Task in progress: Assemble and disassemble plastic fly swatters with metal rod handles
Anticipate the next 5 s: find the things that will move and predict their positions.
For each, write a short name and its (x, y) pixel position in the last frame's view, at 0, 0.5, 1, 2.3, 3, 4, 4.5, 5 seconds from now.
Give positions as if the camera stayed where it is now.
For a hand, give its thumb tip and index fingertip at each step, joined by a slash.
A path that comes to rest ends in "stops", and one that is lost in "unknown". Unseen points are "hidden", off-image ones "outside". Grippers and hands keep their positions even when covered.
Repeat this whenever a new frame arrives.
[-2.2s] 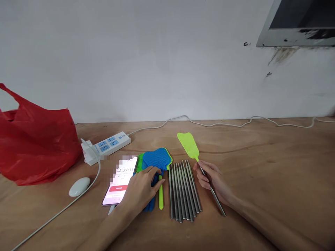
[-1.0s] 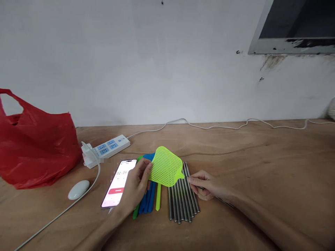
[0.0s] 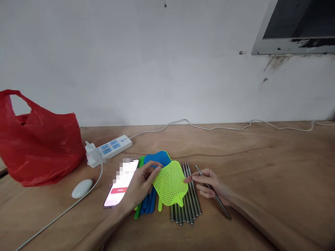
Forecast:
lime green swatter head: (171, 183) (160, 159) (154, 160) (156, 162) stops
metal telescopic rod: (213, 192) (210, 189) (204, 188) (204, 194) stops
metal telescopic rod: hidden hidden hidden hidden hidden (203, 166) (202, 170) (200, 174)
lime green handle grip: (160, 205) (160, 205) (160, 205) (160, 205) (160, 205) (167, 192) (167, 187) (170, 186)
left hand: (161, 168)/(162, 169) (156, 165)/(158, 163) (148, 161)/(151, 159) (146, 164)/(147, 165) (147, 164)/(146, 167) (168, 195)/(161, 200) (169, 190)/(163, 192) (171, 188)/(166, 189)
right hand: (192, 176)/(188, 183) (198, 162)/(190, 161) (200, 173)/(193, 160) (170, 197)/(175, 197) (169, 197)/(176, 200) (203, 157)/(203, 165) (201, 159)/(202, 170) (193, 167)/(193, 176)

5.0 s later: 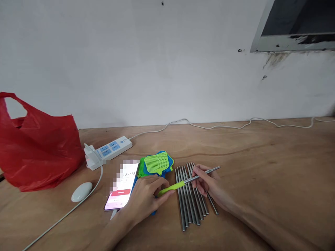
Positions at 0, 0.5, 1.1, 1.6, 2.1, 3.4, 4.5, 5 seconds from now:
lime green swatter head: (157, 162) (157, 162) (159, 162) (161, 166) (159, 163) (157, 168) (222, 147) (218, 158)
metal telescopic rod: (202, 174) (197, 169) (194, 160) (188, 171) (186, 181) (187, 187) (194, 170) (185, 182)
lime green handle grip: (172, 188) (175, 187) (215, 194) (217, 199) (223, 204) (224, 211) (170, 194) (163, 202)
left hand: (172, 188)/(167, 190) (175, 191)/(169, 194) (159, 170)/(159, 162) (163, 174)/(158, 160) (163, 171)/(155, 157) (155, 164)/(153, 153) (177, 188)/(176, 199) (177, 191)/(171, 200)
right hand: (194, 167)/(194, 177) (190, 176)/(185, 177) (197, 162)/(192, 170) (190, 171)/(186, 183) (189, 183)/(184, 183) (188, 187)/(185, 186) (199, 164)/(192, 168) (194, 174)/(191, 172)

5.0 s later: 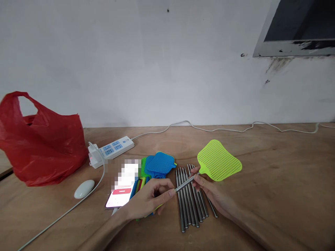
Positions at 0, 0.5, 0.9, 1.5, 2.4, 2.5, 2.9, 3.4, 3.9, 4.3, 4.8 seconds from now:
lime green swatter head: (219, 160) (220, 156) (228, 149) (230, 148) (212, 159) (213, 159) (215, 143) (199, 154) stops
metal telescopic rod: (210, 203) (210, 203) (210, 203) (210, 203) (210, 203) (210, 203) (210, 203) (210, 203) (210, 203) (206, 195) (204, 184)
metal telescopic rod: (186, 183) (188, 180) (193, 175) (196, 169) (183, 174) (183, 175) (213, 174) (214, 172) (209, 167) (209, 167) hidden
lime green handle grip: (163, 202) (160, 202) (159, 202) (165, 189) (158, 186) (158, 187) (213, 218) (239, 206) (247, 217) stops
blue handle grip: (155, 202) (155, 202) (155, 202) (155, 202) (155, 202) (155, 202) (155, 202) (155, 202) (155, 202) (165, 200) (165, 203)
left hand: (177, 192)/(171, 200) (178, 191)/(169, 202) (177, 191)/(169, 202) (173, 187)/(173, 199) (172, 179)/(165, 197) (173, 180)/(167, 197) (173, 185)/(178, 189) (162, 174)/(165, 172) (161, 177)/(154, 187) (167, 188)/(160, 192) (168, 196)/(162, 198)
right hand: (195, 175)/(192, 173) (202, 166)/(200, 167) (211, 157)/(211, 157) (220, 152)/(215, 154) (199, 167)/(193, 169) (200, 166)/(194, 168) (213, 153)/(205, 158) (208, 166)/(210, 163) (201, 177)/(204, 181) (202, 181)/(208, 185) (202, 172)/(209, 177)

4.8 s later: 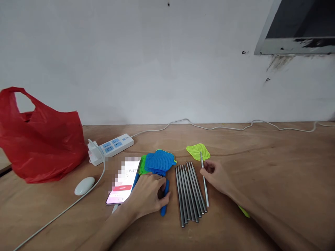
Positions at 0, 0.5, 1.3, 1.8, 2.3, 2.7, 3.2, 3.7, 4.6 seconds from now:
metal telescopic rod: (205, 181) (198, 164) (200, 164) (199, 165) (196, 170) (217, 154) (215, 153) (193, 164) (187, 182)
blue handle grip: (165, 199) (170, 184) (169, 182) (169, 182) (171, 184) (195, 174) (211, 180) (212, 181) (230, 206)
blue swatter head: (161, 160) (161, 160) (161, 160) (161, 160) (161, 160) (161, 160) (164, 161) (164, 168) (162, 164)
left hand: (168, 192)/(162, 194) (168, 188)/(167, 189) (169, 184)/(170, 183) (171, 184)/(173, 182) (173, 186)/(174, 185) (168, 178)/(169, 181) (166, 176)/(166, 166) (166, 179)/(160, 165) (167, 173)/(157, 158)
right hand: (201, 169)/(209, 174) (205, 159)/(200, 163) (204, 159)/(199, 163) (200, 161)/(195, 166) (190, 173)/(184, 174) (214, 154)/(208, 160) (213, 160)/(209, 165) (197, 170)/(194, 173) (189, 186)/(187, 188)

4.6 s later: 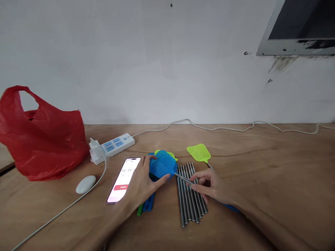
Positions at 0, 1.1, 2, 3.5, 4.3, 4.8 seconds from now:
metal telescopic rod: (188, 182) (187, 186) (198, 177) (182, 180) (183, 189) (183, 190)
blue handle grip: (230, 207) (232, 222) (209, 215) (167, 188) (158, 201) (165, 198)
blue swatter head: (163, 164) (162, 166) (187, 143) (204, 169) (224, 160) (217, 165)
left hand: (167, 173)/(157, 158) (159, 163)/(156, 156) (157, 161)/(157, 163) (173, 188)/(170, 193) (162, 202)/(154, 212) (170, 200)/(163, 206)
right hand: (189, 187)/(187, 188) (185, 190)/(183, 195) (193, 166)/(191, 174) (197, 177)/(193, 169) (207, 176)/(208, 181) (195, 183)/(196, 187)

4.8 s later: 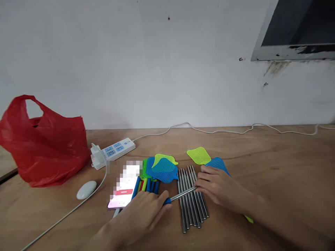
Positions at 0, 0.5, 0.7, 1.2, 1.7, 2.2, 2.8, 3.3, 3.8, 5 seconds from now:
metal telescopic rod: (183, 193) (181, 184) (181, 185) (182, 166) (210, 169) (210, 178) hidden hidden (206, 177) (206, 177)
blue handle grip: (165, 202) (159, 194) (160, 195) (162, 182) (214, 206) (229, 213) (234, 219) stops
blue swatter head: (217, 168) (213, 169) (211, 169) (207, 145) (206, 141) (196, 152) (194, 156) stops
metal telescopic rod: hidden hidden hidden hidden hidden hidden (182, 201) (182, 201) (179, 207) (203, 190)
blue handle grip: (157, 188) (157, 188) (157, 188) (157, 188) (157, 188) (157, 188) (159, 204) (160, 206) (159, 200) (155, 204)
left hand: (171, 204)/(165, 211) (160, 197)/(158, 202) (163, 199)/(160, 206) (170, 182)/(169, 191) (169, 175)/(169, 183) (161, 181)/(152, 190) (164, 191)/(156, 198) (168, 189)/(161, 197) (164, 181)/(158, 189) (164, 179)/(162, 187)
right hand: (195, 186)/(197, 190) (216, 160)/(214, 163) (212, 165)/(213, 173) (223, 149)/(213, 156) (207, 156)/(204, 164) (201, 168)/(204, 165) (199, 180)/(200, 181) (197, 188)/(192, 189) (195, 211)/(176, 209) (192, 182)/(197, 188)

